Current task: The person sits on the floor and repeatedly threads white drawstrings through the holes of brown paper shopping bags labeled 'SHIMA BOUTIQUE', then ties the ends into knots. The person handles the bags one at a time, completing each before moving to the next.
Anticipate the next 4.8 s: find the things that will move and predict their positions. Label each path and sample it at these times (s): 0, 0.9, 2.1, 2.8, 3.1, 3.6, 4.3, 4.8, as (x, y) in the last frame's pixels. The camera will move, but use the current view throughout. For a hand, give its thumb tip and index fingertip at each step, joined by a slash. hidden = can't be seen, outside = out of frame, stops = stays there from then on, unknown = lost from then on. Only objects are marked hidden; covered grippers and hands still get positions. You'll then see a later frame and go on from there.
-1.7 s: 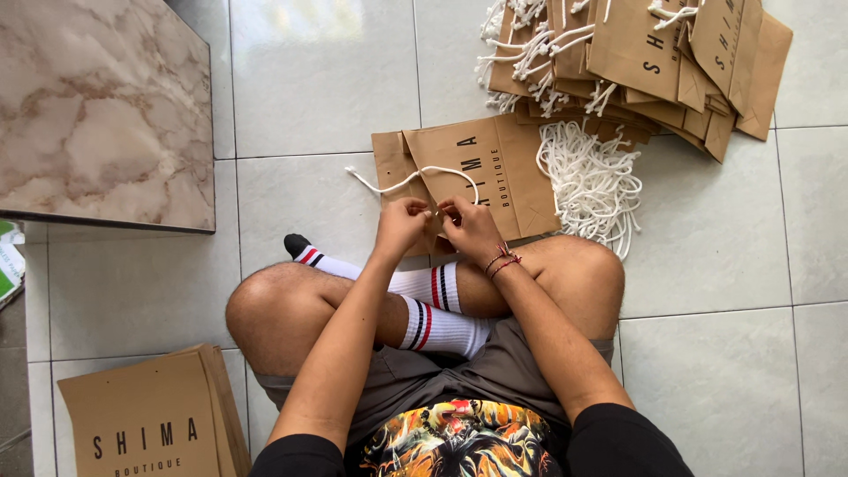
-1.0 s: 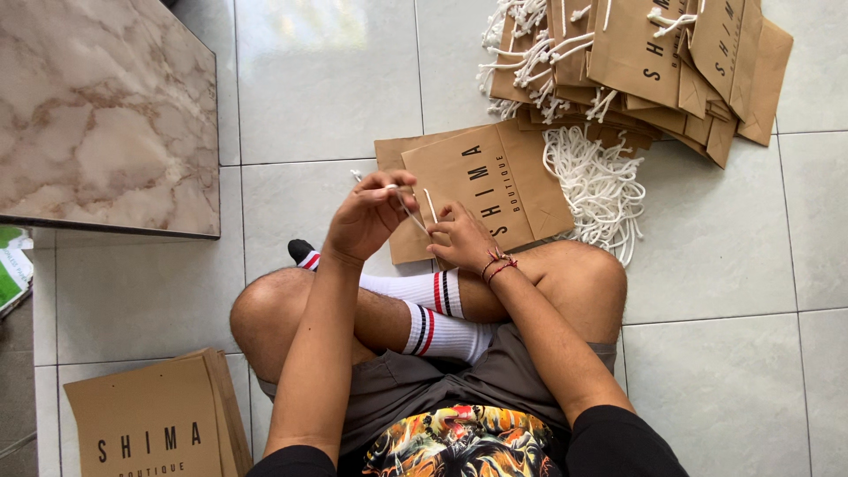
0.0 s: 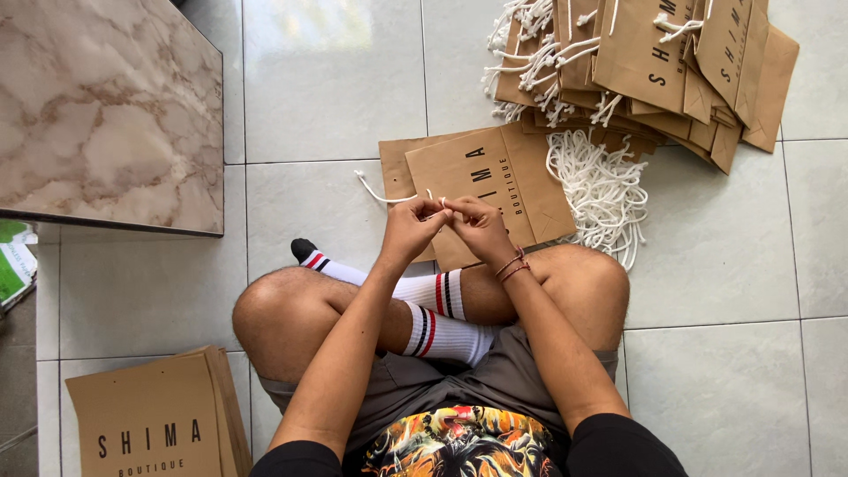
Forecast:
brown SHIMA paper bag: (488, 195) (488, 194) (477, 193) (479, 179) (469, 178) (458, 162) (741, 38) (741, 38)
brown SHIMA paper bag: (395, 172) (395, 172) (395, 172) (395, 172) (395, 172) (395, 172) (461, 196) (472, 202)
white drawstring: (439, 204) (447, 203) (427, 236) (437, 237) (423, 214) (416, 172) hidden hidden
left hand: (449, 212)/(446, 208) (448, 213)/(448, 207) (417, 200)/(416, 195) (437, 223)/(435, 221) (413, 212)/(419, 210) (370, 173)/(401, 178) (402, 226)/(390, 214) (410, 229)/(402, 207)
right hand: (441, 213)/(440, 201) (456, 203)/(452, 204) (448, 239)/(431, 226) (443, 229)/(443, 224) (427, 255)/(428, 251) (487, 220)/(499, 203) (553, 190)/(546, 178) (557, 179)/(544, 168)

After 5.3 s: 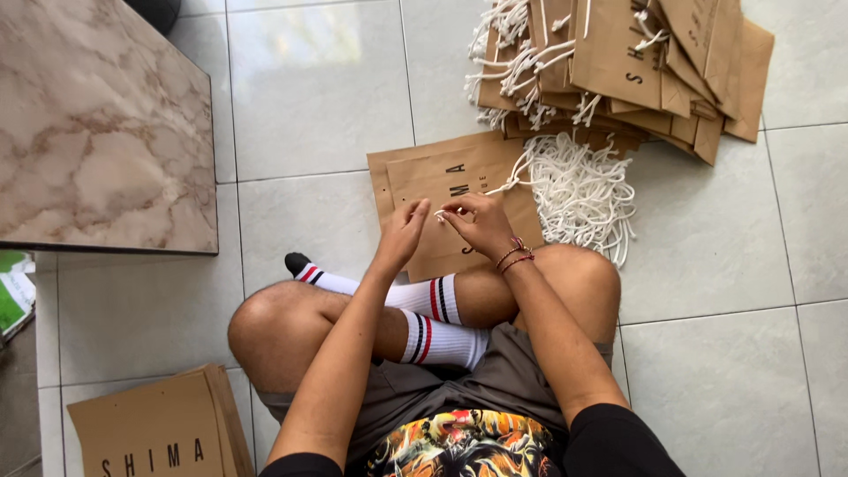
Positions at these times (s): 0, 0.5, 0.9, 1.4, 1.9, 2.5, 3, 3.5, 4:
brown SHIMA paper bag: (461, 205) (461, 205) (461, 205) (461, 205) (461, 205) (478, 206) (479, 205) (471, 203) (468, 198)
white drawstring: (482, 196) (456, 211) (466, 212) (467, 212) (468, 210) (488, 212) (492, 208) (486, 197) (480, 190)
left hand: (430, 198)/(430, 201) (430, 221)/(430, 214) (430, 219)/(426, 209) (440, 221)/(439, 216) (429, 215)/(414, 206) (426, 215)/(419, 197) (437, 216)/(435, 197) (428, 206)/(429, 197) (418, 209)/(412, 208)
right hand: (442, 213)/(440, 207) (459, 222)/(449, 208) (438, 223)/(437, 214) (433, 225)/(433, 207) (435, 218)/(432, 216) (439, 202)/(439, 203) (440, 200)/(440, 199) (438, 212)/(431, 199) (438, 210)/(428, 191)

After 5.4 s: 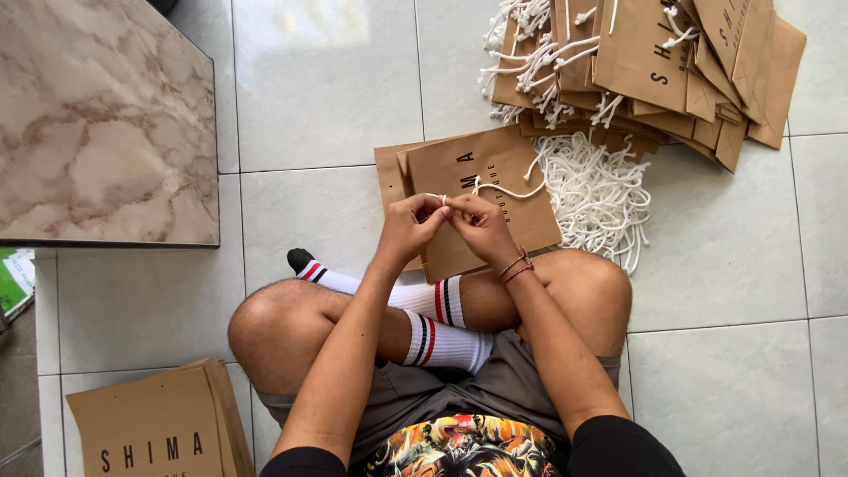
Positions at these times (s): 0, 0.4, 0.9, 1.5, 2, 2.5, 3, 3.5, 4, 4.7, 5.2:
white drawstring: (485, 187) (487, 187) (489, 188) (481, 188) (503, 177) (446, 198) (445, 197) (444, 197) (452, 199) (451, 197) (441, 194)
left hand: (448, 210)/(446, 211) (438, 207)/(439, 206) (451, 211)/(451, 203) (445, 215)/(448, 204) (411, 217)/(402, 209) (446, 202)/(443, 195) (440, 216)/(428, 201) (418, 226)/(410, 216) (426, 227)/(424, 224) (431, 231)/(429, 233) (424, 205)/(423, 206)
right hand: (444, 212)/(441, 200) (445, 203)/(443, 208) (452, 203)/(449, 204) (436, 217)/(436, 200) (615, 169)/(618, 156) (448, 216)/(448, 211) (442, 225)/(443, 212) (438, 225)/(437, 224) (435, 229)/(436, 226) (439, 236)/(431, 225) (435, 241)/(430, 223)

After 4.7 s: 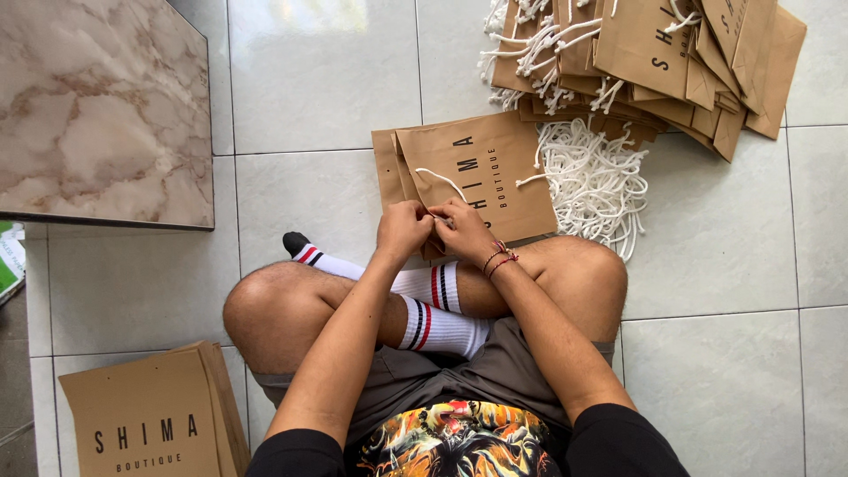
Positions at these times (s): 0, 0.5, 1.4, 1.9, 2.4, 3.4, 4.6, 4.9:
brown SHIMA paper bag: (476, 183) (478, 179) (481, 183) (484, 183) (481, 182) (469, 185) (437, 206) (438, 191)
white drawstring: (449, 183) (439, 178) (435, 195) (435, 195) (438, 195) (425, 198) (352, 151) (354, 136)
white drawstring: hidden hidden hidden hidden hidden (519, 184) (629, 178) (584, 193)
left hand: (428, 217)/(426, 219) (422, 188)/(421, 190) (439, 203)/(439, 201) (437, 197)/(439, 194) (446, 200)/(445, 196) (421, 209)/(420, 205) (371, 184)/(358, 187) (375, 178)/(362, 181)
right hand: (436, 221)/(428, 210) (432, 226)/(427, 209) (440, 203)/(437, 190) (445, 200)/(441, 191) (450, 193)/(447, 192) (522, 185)/(526, 178) (647, 168)/(651, 165) (553, 173)/(555, 174)

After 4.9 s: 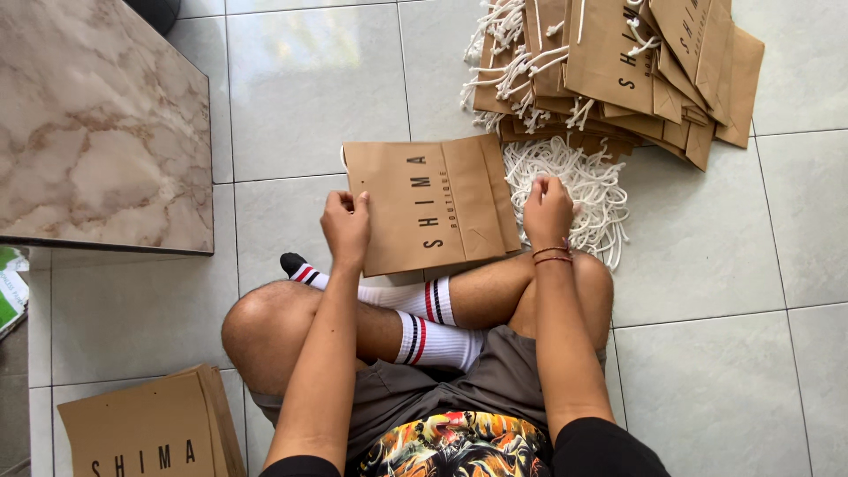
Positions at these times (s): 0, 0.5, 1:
brown SHIMA paper bag: (424, 205) (442, 211) (442, 211)
white drawstring: (343, 158) (364, 183) (364, 183)
white drawstring: (563, 201) (492, 209) (488, 214)
left hand: (364, 196)/(353, 199) (413, 205)/(408, 201) (427, 214)/(422, 203)
right hand: (533, 183)/(535, 185) (434, 213)/(432, 207) (430, 217)/(429, 210)

